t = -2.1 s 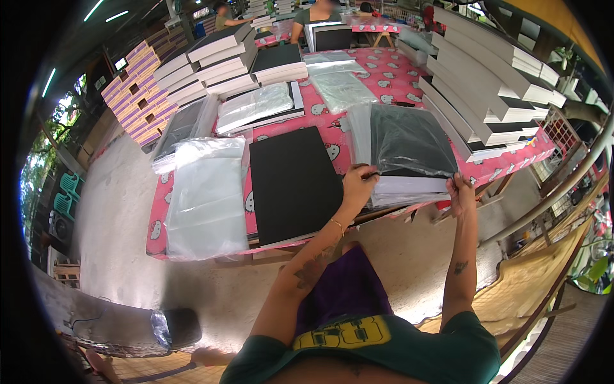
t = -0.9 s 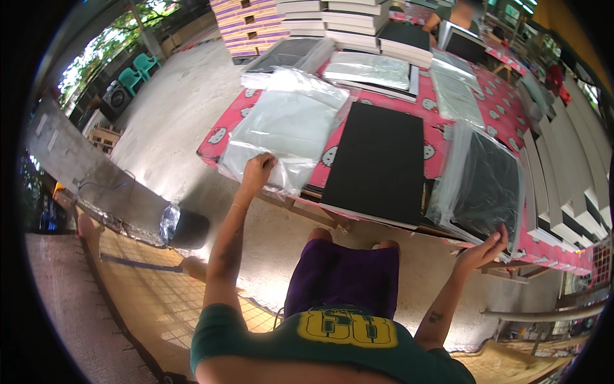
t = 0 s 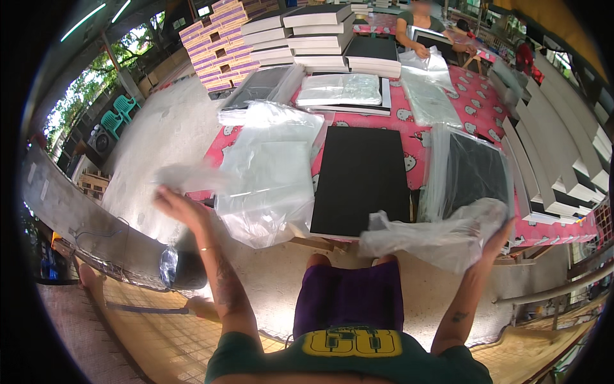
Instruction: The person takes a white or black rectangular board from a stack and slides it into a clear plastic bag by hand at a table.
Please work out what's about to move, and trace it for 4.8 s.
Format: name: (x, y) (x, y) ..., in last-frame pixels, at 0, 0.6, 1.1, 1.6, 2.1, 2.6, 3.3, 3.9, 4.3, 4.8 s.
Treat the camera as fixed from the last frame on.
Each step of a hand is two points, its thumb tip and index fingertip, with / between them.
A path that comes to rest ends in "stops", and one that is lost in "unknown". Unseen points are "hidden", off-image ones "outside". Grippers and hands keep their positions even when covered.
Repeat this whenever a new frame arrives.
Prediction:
black and white board: (362, 179) (362, 179) (362, 179) (362, 179) (362, 179) (362, 179) (371, 225) (358, 124) (430, 127) (497, 183)
clear plastic bag: (436, 238) (359, 240) (354, 252) (350, 251) (383, 260) (357, 263) (386, 246) (361, 128) (440, 133) (502, 185)
left hand: (163, 186)/(166, 181) (334, 209)/(335, 216) (306, 241)/(313, 240) (317, 248)/(321, 245) (298, 267)/(314, 262) (295, 251)/(300, 242) (246, 217)/(255, 186) (301, 199)/(301, 196) (360, 185)/(359, 186) (438, 203)/(441, 194)
right hand: (512, 212)/(492, 199) (387, 223)/(377, 218) (419, 242)/(404, 215) (441, 231)/(430, 224) (428, 248)/(414, 240) (396, 267)/(399, 250) (476, 225)/(465, 202) (402, 197)/(402, 196) (469, 190)/(463, 189) (511, 223)/(510, 219)

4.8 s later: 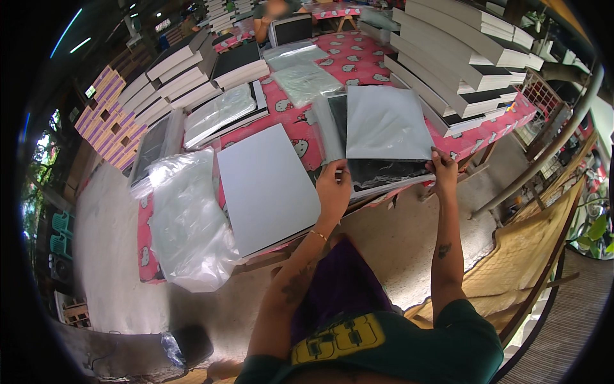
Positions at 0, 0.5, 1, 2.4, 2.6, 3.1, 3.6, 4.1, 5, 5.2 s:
black and white board: (387, 123) (382, 135) (351, 142) stops
clear plastic bag: (387, 123) (382, 135) (351, 142) stops
black and white board: (269, 187) (269, 187) (269, 187) (269, 187) (269, 187) (269, 187) (269, 187) (265, 192) (228, 147) (226, 140)
clear plastic bag: hidden hidden hidden (242, 247) (246, 234) (274, 241) (262, 263) (279, 252) (207, 170) (206, 141)
left hand: (345, 170)/(344, 161) (357, 188)/(356, 180) (283, 214)/(275, 204) (238, 245)/(242, 238) (253, 232)/(251, 228) (256, 269)/(256, 264) (232, 267)/(243, 260) (244, 266)/(242, 254) (164, 207)/(166, 193) (165, 197)/(169, 185)
right hand: (434, 150)/(432, 147) (434, 163)/(438, 165) (410, 162)/(421, 145) (292, 231)/(274, 222) (284, 236)/(287, 224) (349, 188)/(337, 196) (351, 245)/(347, 247) (335, 226)/(332, 210) (321, 127)/(312, 127) (317, 123)/(310, 121)

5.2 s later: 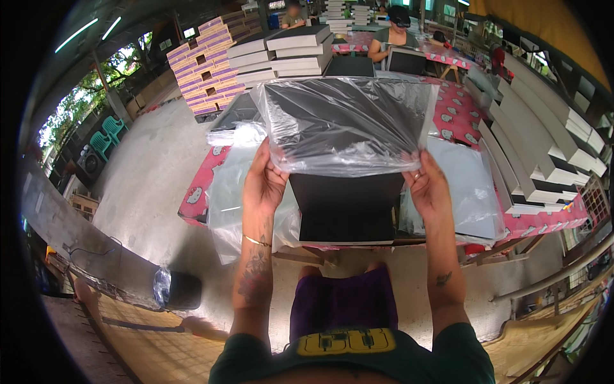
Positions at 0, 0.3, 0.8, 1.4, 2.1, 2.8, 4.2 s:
black and white board: (345, 134) (348, 139) (430, 144) (458, 188) stops
clear plastic bag: (345, 127) (348, 139) (430, 146) (458, 188) (455, 185) stops
clear plastic bag: hidden hidden hidden (259, 193) (253, 188) (361, 175) (344, 215)
left hand: (265, 154)/(272, 146) (284, 205)/(289, 201) (387, 187)/(386, 192) (377, 226)/(379, 219) (268, 166)/(267, 164) (177, 178)/(185, 175) (290, 215)/(296, 219)
right hand: (426, 156)/(420, 152) (397, 204)/(392, 202) (470, 190)/(471, 188) (456, 218)/(461, 212) (287, 211)/(285, 207) (441, 165)/(424, 162) (403, 224)/(407, 218)

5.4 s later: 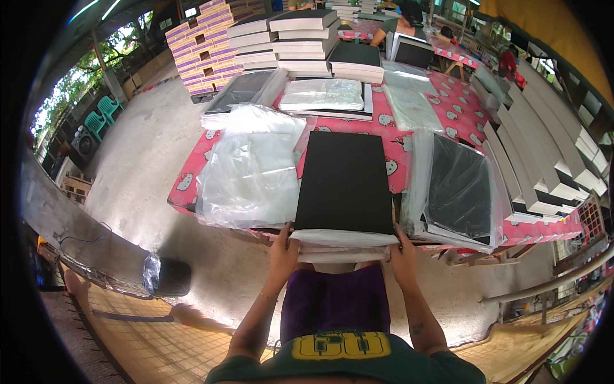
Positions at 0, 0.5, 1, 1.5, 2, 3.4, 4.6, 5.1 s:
black and white board: (345, 182) (348, 191) (356, 206) (358, 124) (448, 140) (456, 189) stops
clear plastic bag: (343, 245) (345, 254) (356, 207) (358, 124) (447, 139) (456, 189) stops
clear plastic bag: hidden hidden hidden hidden (260, 177) (301, 226) (349, 223) (397, 250)
left hand: (294, 239)/(292, 224) (295, 250)/(296, 232) (232, 185)/(251, 160) (302, 176)/(304, 174) (399, 185)/(399, 171) (300, 203)/(294, 207) (311, 209)/(313, 203) (335, 276)/(336, 258)
right hand: (393, 245)/(401, 224) (397, 251)/(399, 237) (465, 208)/(451, 173) (396, 186)/(392, 186) (473, 190)/(469, 186) (325, 214)/(313, 213) (374, 222)/(389, 218) (451, 215)/(436, 213)

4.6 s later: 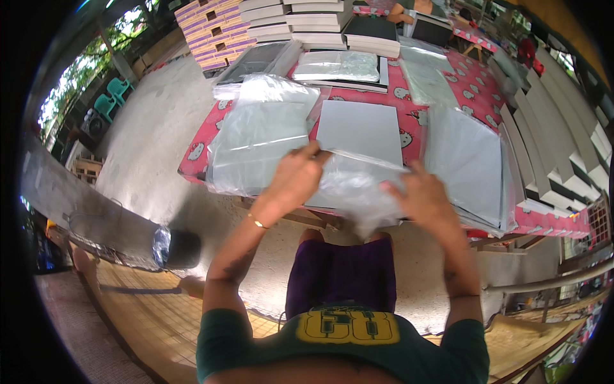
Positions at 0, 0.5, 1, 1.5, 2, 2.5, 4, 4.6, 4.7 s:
black and white board: (360, 144) (360, 144) (360, 144) (360, 144) (360, 144) (361, 177) (348, 108) (346, 96) (343, 100)
clear plastic bag: (360, 190) (408, 221) (344, 237) (370, 241) (345, 237) (356, 228) (349, 103) (346, 96) (343, 100)
left hand: (322, 175)/(324, 169) (343, 245)/(345, 226) (288, 194)/(299, 189) (292, 246)/(294, 237) (294, 222)/(304, 210) (298, 220)/(300, 209) (279, 105)/(279, 94) (280, 136)/(275, 141) (282, 147)/(276, 152)
right hand: (386, 191)/(401, 188) (464, 190)/(449, 188) (399, 243)/(391, 242) (437, 231)/(414, 226) (394, 249)/(392, 244) (412, 228)/(414, 216) (419, 61)/(420, 54) (404, 141)/(402, 149) (396, 153)/(394, 156)

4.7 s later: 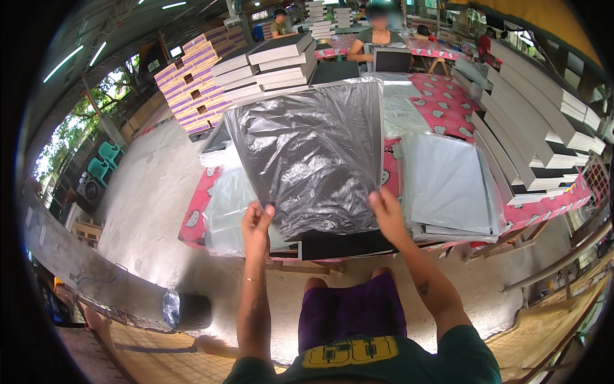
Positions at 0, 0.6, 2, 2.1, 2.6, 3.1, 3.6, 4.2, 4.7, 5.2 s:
black and white board: (312, 158) (428, 121) (445, 189) stops
clear plastic bag: (312, 158) (428, 123) (445, 189) stops
clear plastic bag: hidden (263, 207) (250, 216) (249, 219) (246, 223) (318, 203) (337, 216) (349, 212) (328, 221) (341, 228)
left hand: (268, 208)/(264, 214) (356, 177)/(358, 173) (279, 209)/(282, 209) (290, 209)/(290, 205) (260, 210)/(257, 208) (263, 221)/(251, 208) (283, 198)/(282, 205) (317, 219)/(315, 215) (309, 215)/(305, 217) (321, 231)/(319, 201)
right hand: (372, 195)/(372, 197) (463, 182)/(460, 174) (306, 235)/(298, 239) (300, 219)/(293, 222) (308, 224)/(297, 236) (376, 160)/(367, 160) (393, 197)/(382, 193) (351, 230)/(346, 223) (359, 235)/(358, 227) (348, 258)/(340, 244)

